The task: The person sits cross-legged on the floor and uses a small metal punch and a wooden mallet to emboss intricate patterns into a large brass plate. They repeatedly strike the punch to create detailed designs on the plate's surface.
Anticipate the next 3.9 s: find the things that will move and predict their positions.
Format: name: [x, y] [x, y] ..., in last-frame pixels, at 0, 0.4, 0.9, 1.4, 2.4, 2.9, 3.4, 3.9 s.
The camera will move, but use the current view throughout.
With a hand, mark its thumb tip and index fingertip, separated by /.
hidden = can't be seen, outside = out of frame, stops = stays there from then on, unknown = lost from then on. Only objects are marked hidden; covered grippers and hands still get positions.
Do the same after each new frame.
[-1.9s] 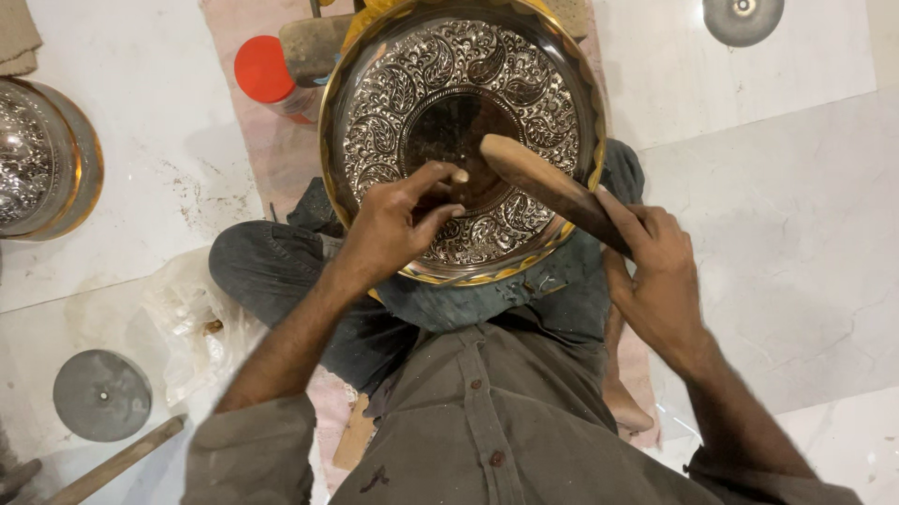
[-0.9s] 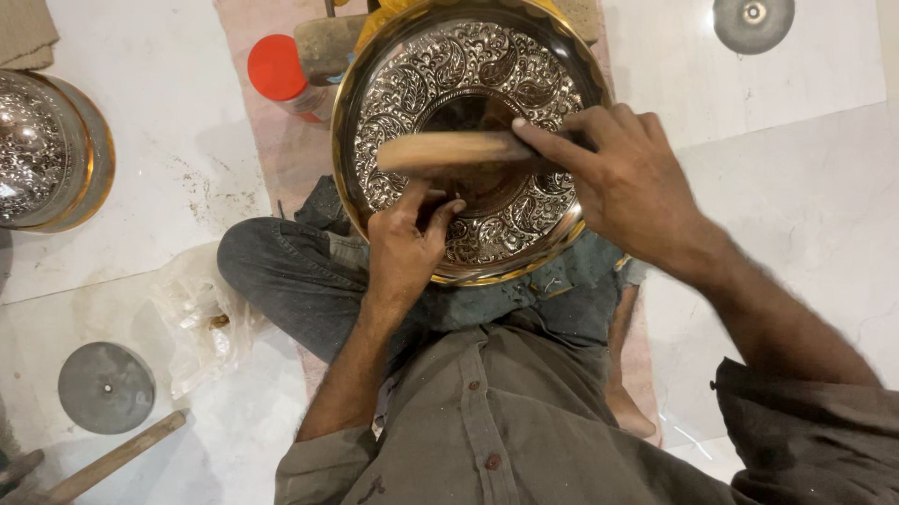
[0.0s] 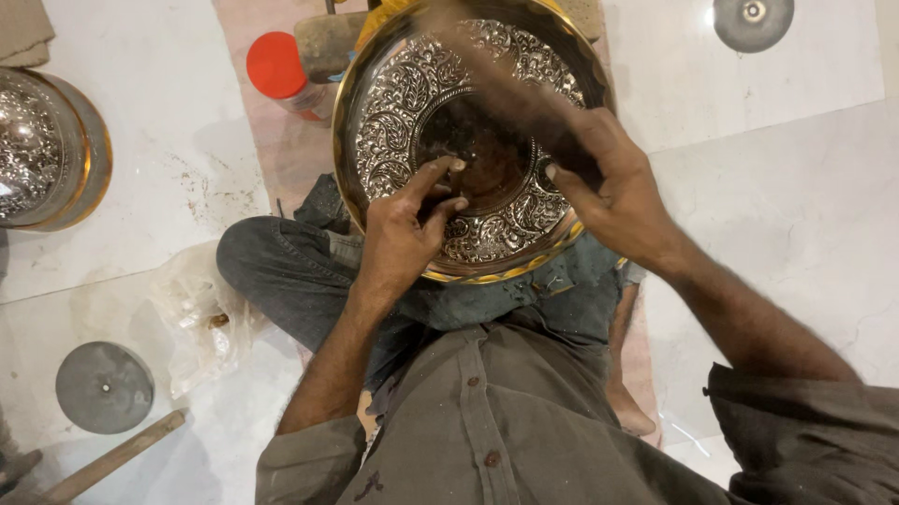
wooden stick mallet: [513, 91] [470, 143] [471, 143] [480, 141] [456, 80] [441, 129] [440, 130] [446, 125]
small metal punch: [452, 177] [448, 183] [451, 182] [462, 177] [431, 182] [434, 181] stops
left hand: [453, 205]/[450, 161] [457, 201]/[453, 167] [459, 202]/[456, 164] [461, 206]/[460, 161] [440, 208]/[426, 172] [443, 205]/[430, 168] [444, 208]/[435, 169] [444, 208]/[439, 166]
right hand: [556, 168]/[551, 89] [570, 177]/[520, 128] [569, 186]/[521, 132] [575, 188]/[531, 126] [491, 145]/[485, 114] [513, 155]/[505, 131] [517, 160]/[507, 127] [510, 158]/[507, 133]

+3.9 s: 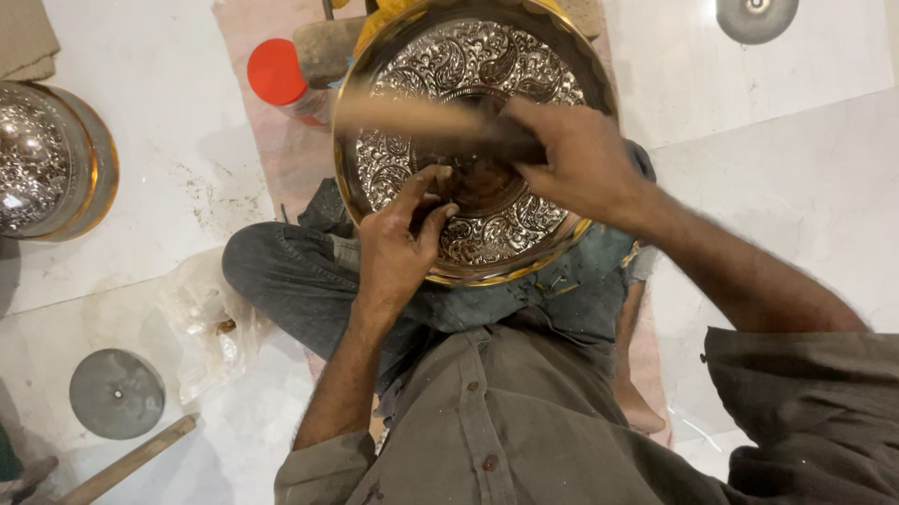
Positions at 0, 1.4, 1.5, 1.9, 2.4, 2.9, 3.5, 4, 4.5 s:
wooden stick mallet: [447, 126] [450, 144] [451, 142] [461, 145] [434, 82] [427, 101] [434, 170] [437, 164] [494, 82]
small metal punch: [442, 182] [451, 185] [452, 184] [443, 192] [417, 197] [420, 196] [419, 210] [419, 211] [430, 197]
left hand: [447, 209]/[441, 167] [451, 212]/[449, 172] [454, 215]/[447, 170] [448, 216]/[436, 177] [435, 219]/[415, 183] [433, 219]/[419, 182] [438, 217]/[424, 194] [439, 217]/[427, 194] [436, 222]/[424, 186]
right hand: [512, 158]/[508, 133] [517, 175]/[512, 144] [522, 171]/[520, 150] [550, 181]/[541, 142] [497, 156]/[492, 121] [492, 159]/[487, 134] [526, 170]/[497, 132] [527, 170]/[503, 141] [507, 161]/[515, 139]

